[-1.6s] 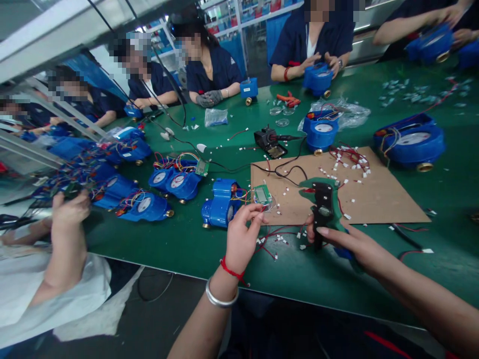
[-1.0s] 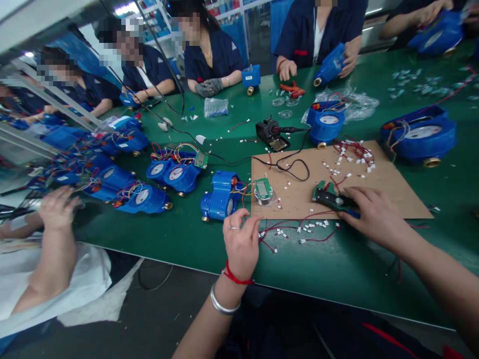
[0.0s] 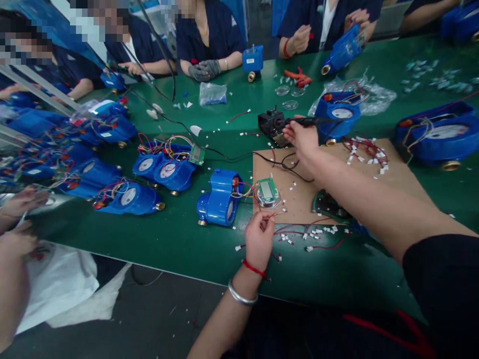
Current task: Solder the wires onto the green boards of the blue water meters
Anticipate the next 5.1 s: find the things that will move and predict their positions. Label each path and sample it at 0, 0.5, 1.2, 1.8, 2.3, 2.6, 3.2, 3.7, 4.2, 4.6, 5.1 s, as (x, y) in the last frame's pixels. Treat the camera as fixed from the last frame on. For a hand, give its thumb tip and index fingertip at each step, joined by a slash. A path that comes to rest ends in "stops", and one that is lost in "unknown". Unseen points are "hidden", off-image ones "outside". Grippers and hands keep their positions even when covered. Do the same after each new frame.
black soldering iron: (303, 122) (369, 202) (357, 213) (357, 212) (356, 212) (356, 212) (357, 212) (367, 208) (287, 190) (286, 190) (283, 187)
left hand: (272, 219)/(275, 218) (274, 217)/(276, 217) (275, 215)/(276, 216) (274, 215)/(275, 216) (277, 217)/(280, 219) (277, 218)/(279, 221) (277, 218)/(280, 221) (277, 220)/(278, 218) (269, 219)/(271, 217) (259, 200)/(264, 194) (257, 200)/(262, 199)
right hand: (295, 122)/(295, 118) (349, 194)/(349, 197) (321, 211)/(321, 211) (325, 209)/(324, 208) (324, 210)/(324, 210) (323, 209)/(323, 210) (324, 210)/(324, 211) (339, 201)/(335, 193) (271, 198)/(276, 174) (274, 195)/(273, 172) (273, 193)/(270, 172)

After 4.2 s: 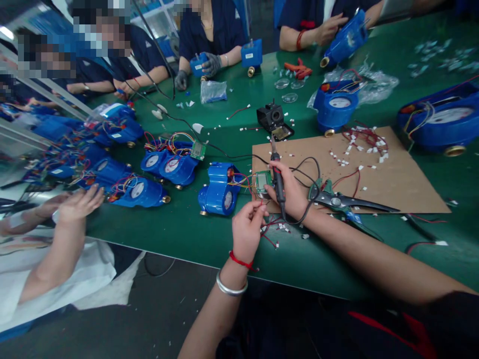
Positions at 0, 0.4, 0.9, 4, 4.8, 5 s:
black soldering iron: (278, 177) (277, 179) (277, 179) hidden (267, 186) (267, 186)
green circuit board with display: (263, 182) (263, 182) (263, 179) (259, 176) stops
left hand: (264, 206)/(266, 205) (255, 189)/(260, 184) (254, 190)/(258, 189) stops

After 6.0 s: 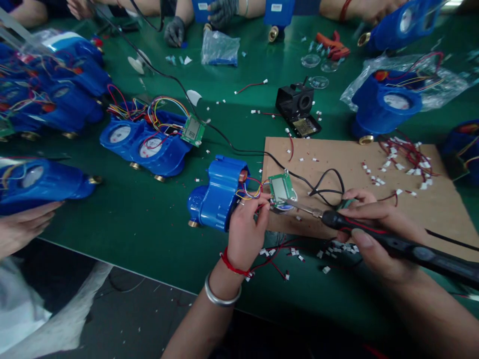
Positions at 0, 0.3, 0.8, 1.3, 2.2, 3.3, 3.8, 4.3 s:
black soldering iron: (353, 234) (371, 245) (367, 251) (368, 260) (425, 160) (311, 101) stops
blue water meter: (219, 193) (219, 193) (219, 193) (219, 193) (219, 193) (219, 193) (214, 190) (208, 183)
green circuit board with display: (281, 187) (281, 187) (281, 187) (281, 187) (281, 187) (281, 187) (281, 187) (255, 193)
left hand: (266, 206)/(272, 208) (265, 206)/(272, 208) (265, 206)/(272, 208) (266, 206)/(272, 208) (266, 206)/(272, 208) (264, 208)/(272, 210) (237, 217)/(222, 190) (207, 183)/(196, 175)

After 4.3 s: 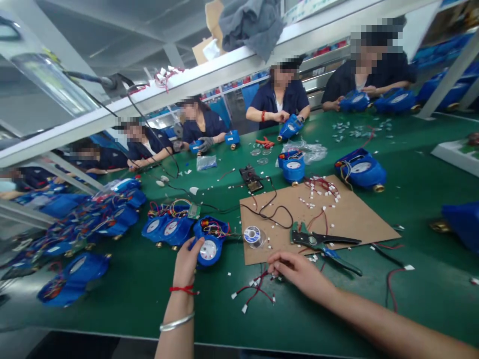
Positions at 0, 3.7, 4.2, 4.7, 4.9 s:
blue water meter: hidden (389, 193) (275, 252) (192, 297) (194, 290)
green circuit board with display: hidden hidden (281, 305) (173, 319) (176, 299)
right hand: (274, 264)/(269, 267) (401, 192)/(416, 186) (285, 234)/(287, 230) (199, 274)/(203, 279) (203, 273)/(208, 278)

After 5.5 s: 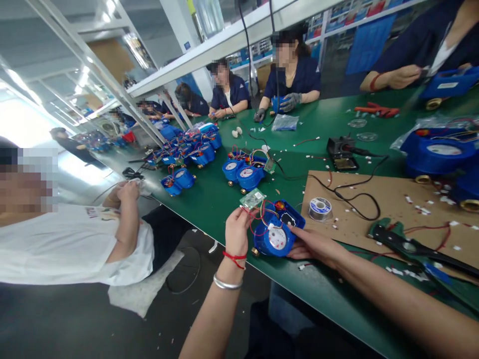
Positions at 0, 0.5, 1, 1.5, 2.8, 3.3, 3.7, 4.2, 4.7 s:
black soldering iron: (359, 152) (359, 152) (359, 152) (359, 152) (359, 152) (359, 152) (359, 152) (368, 151) (437, 227)
blue water meter: (277, 230) (281, 221) (285, 224) (296, 200) (286, 204) stops
green circuit board with display: (252, 199) (321, 210) (320, 214) (326, 200) (322, 202) (322, 201) (322, 201) (320, 201) (324, 202)
left hand: (249, 207)/(253, 206) (317, 241)/(327, 227) (279, 220)/(270, 209) (293, 202)/(286, 189) (323, 215)/(326, 219) (320, 217)/(324, 212) (319, 217)/(324, 213) stops
right hand: (287, 227)/(284, 239) (324, 217)/(324, 228) (323, 212)/(314, 211) (330, 203)/(327, 187) (325, 203)/(321, 193) (325, 202)/(319, 192) (335, 178)/(332, 175) (358, 147)/(352, 146) (397, 211)/(396, 209)

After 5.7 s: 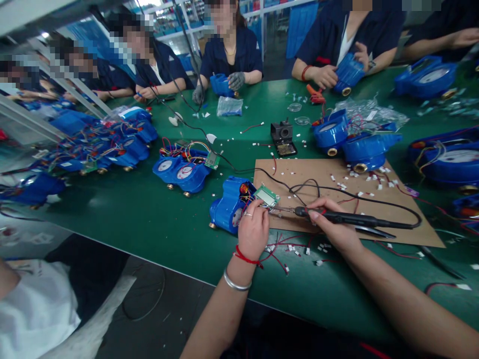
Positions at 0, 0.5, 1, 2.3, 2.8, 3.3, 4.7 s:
black soldering iron: (338, 217) (342, 217) (339, 216) (351, 161) (320, 148) (295, 138) (295, 138)
left hand: (266, 214)/(269, 212) (266, 213)/(269, 210) (265, 213)/(268, 210) (252, 236)/(262, 220) (255, 229)/(253, 225) (250, 227)/(250, 228) (268, 259)/(275, 247)
right hand: (309, 212)/(310, 211) (314, 211)/(313, 210) (311, 211)/(311, 211) (327, 151)/(325, 155) unknown

